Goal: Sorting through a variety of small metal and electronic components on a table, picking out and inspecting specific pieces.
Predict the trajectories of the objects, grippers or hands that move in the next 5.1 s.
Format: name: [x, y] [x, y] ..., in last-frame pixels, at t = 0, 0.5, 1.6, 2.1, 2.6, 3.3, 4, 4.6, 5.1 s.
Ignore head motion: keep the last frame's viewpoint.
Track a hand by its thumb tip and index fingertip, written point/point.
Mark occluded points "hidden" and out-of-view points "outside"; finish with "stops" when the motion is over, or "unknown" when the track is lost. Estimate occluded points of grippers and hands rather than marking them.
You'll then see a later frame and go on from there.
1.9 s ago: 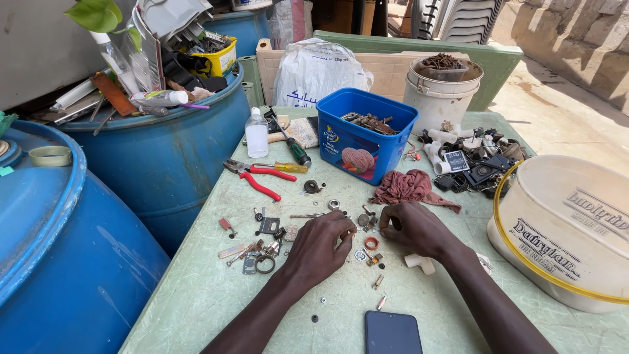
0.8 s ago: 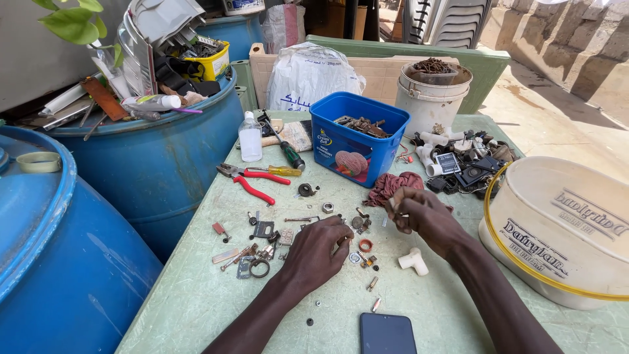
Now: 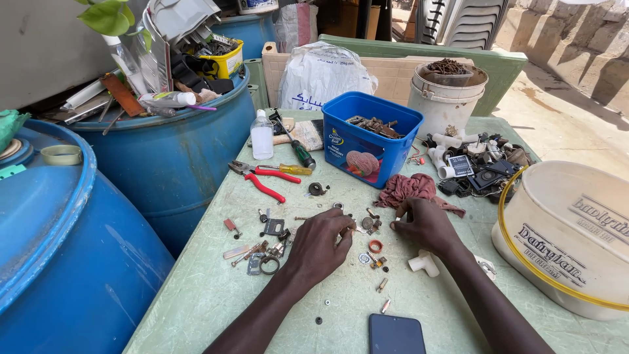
brass fitting: [376, 262] [376, 262] [376, 262] [376, 262] [376, 262] [377, 260] [413, 225] hidden hidden
left hand: [347, 232]/[353, 233] [320, 213]/[328, 203] [353, 232]/[355, 233] [338, 214]/[341, 215] [327, 210]/[330, 212] [336, 219]/[343, 212] [313, 215]/[325, 214] [275, 213]/[289, 210] [290, 239]/[297, 222]
right hand: [395, 226]/[397, 219] [412, 207]/[407, 199] [390, 206]/[398, 209] [379, 226]/[382, 228] [410, 202]/[404, 202] [382, 259]/[381, 257] [410, 203]/[409, 232] [312, 244]/[312, 241] [352, 194]/[341, 206]

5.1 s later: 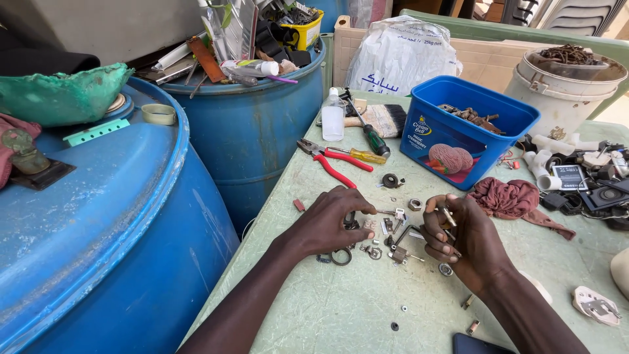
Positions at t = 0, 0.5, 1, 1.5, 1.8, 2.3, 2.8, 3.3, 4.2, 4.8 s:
black round wheel part: [390, 181] [390, 181] [390, 181] [390, 181] [394, 181] [391, 178] [495, 92] hidden hidden hidden
left hand: [364, 234]/[373, 216] [397, 236]/[411, 198] [363, 200]/[369, 172] [331, 185]/[338, 164] [323, 190]/[333, 179] [363, 196]/[368, 176] [352, 193]/[355, 172] [334, 191]/[342, 173] [329, 209]/[334, 190] [364, 212]/[370, 202]
right hand: [445, 196]/[428, 207] [395, 227]/[392, 231] [546, 155]/[548, 156] [552, 127]/[546, 128] [396, 172]/[395, 168] [393, 179]/[390, 188] [497, 86]/[497, 84] [421, 205]/[422, 203] [368, 229]/[360, 210] [369, 204]/[369, 219]

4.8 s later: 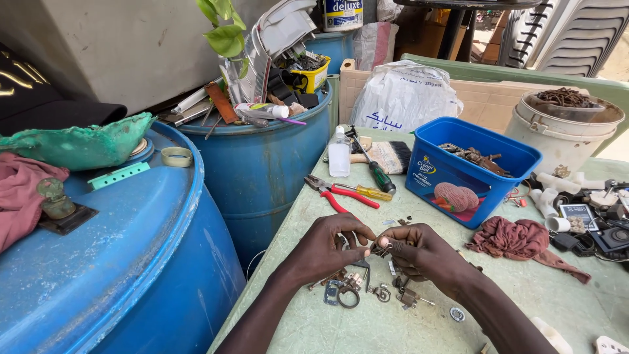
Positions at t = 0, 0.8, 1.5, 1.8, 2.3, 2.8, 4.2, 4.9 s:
small black switch with metal contacts: [379, 249] [389, 233] [372, 232] [375, 231] [373, 228] [375, 229] [373, 227] [413, 195]
left hand: [372, 252]/[377, 241] [377, 249]/[381, 248] [370, 238]/[374, 231] [373, 240]/[380, 226] [377, 238]/[374, 229] [372, 229]/[376, 202] [373, 233]/[375, 219] [360, 224]/[366, 216]
right hand: [376, 243]/[376, 258] [394, 224]/[390, 237] [381, 232]/[375, 223] [386, 227]/[380, 227] [389, 225]/[388, 223] [383, 225]/[378, 227] [381, 240]/[379, 231] [415, 207]/[419, 205]

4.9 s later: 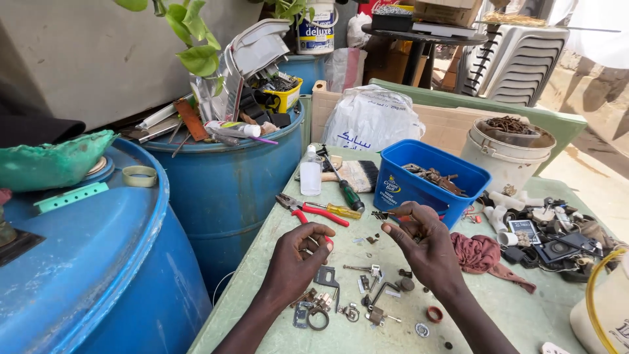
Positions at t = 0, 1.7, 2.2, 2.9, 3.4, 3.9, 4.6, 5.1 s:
left hand: [330, 244]/[337, 235] [330, 253]/[335, 239] [334, 252]/[335, 234] [332, 254]/[334, 237] [333, 257]/[334, 239] [329, 260]/[334, 240] [340, 269]/[349, 254] [344, 274]/[351, 264]
right hand: [383, 226]/[387, 224] outside/[557, 227] unknown

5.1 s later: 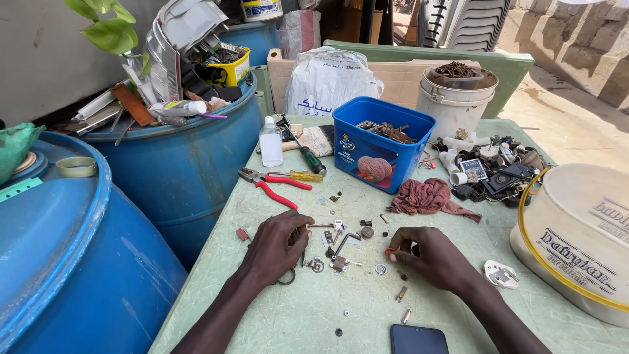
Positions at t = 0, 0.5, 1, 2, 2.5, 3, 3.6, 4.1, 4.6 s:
orange ring: [390, 254] [402, 235] hidden hidden hidden hidden hidden hidden hidden
long thin metal rod: [320, 226] [320, 226] [320, 226] [320, 226] [320, 226] [345, 199] hidden hidden hidden
left hand: [307, 231]/[314, 222] [310, 232]/[317, 221] [308, 229]/[314, 219] [276, 210]/[284, 198] [287, 214]/[294, 203] [301, 223]/[307, 213] [339, 234]/[335, 239] [391, 231]/[386, 233] [359, 272]/[360, 264]
right hand: [388, 255]/[391, 258] [405, 230]/[402, 245] [460, 157]/[467, 159] [341, 185]/[339, 188] [341, 220]/[337, 222] [348, 203]/[347, 205] [404, 225]/[406, 250] [387, 231]/[388, 241] [403, 224]/[406, 243]

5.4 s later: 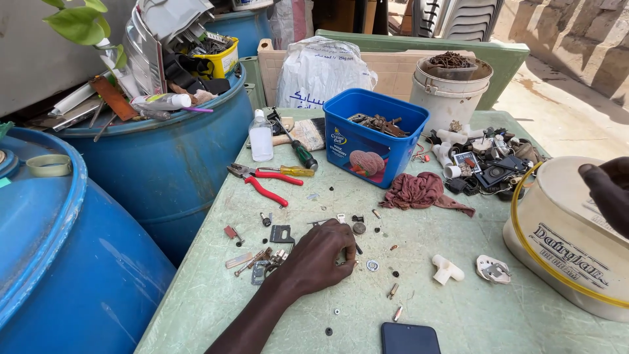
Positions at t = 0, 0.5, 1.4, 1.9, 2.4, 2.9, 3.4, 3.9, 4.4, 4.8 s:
dark allen key: [358, 248] [358, 248] [358, 248] [358, 248] [358, 248] [344, 231] [408, 138] hidden hidden hidden
brass cylindrical plug pin: [392, 291] [394, 285] [397, 274] hidden hidden hidden hidden hidden hidden hidden
left hand: [349, 260]/[350, 265] [350, 260]/[351, 263] [349, 263]/[350, 266] [351, 254]/[348, 256] [313, 225]/[324, 219] [300, 215]/[310, 210] [324, 218]/[326, 222] [326, 217]/[326, 216] [320, 199]/[321, 192] [320, 204]/[327, 200]
right hand: [580, 166]/[589, 179] [404, 310]/[401, 317] [394, 279]/[399, 287] [425, 99]/[425, 94] [373, 231]/[363, 228] [360, 239]/[361, 242] [394, 153]/[395, 159] outside [379, 267]/[391, 281] [405, 168]/[415, 184]

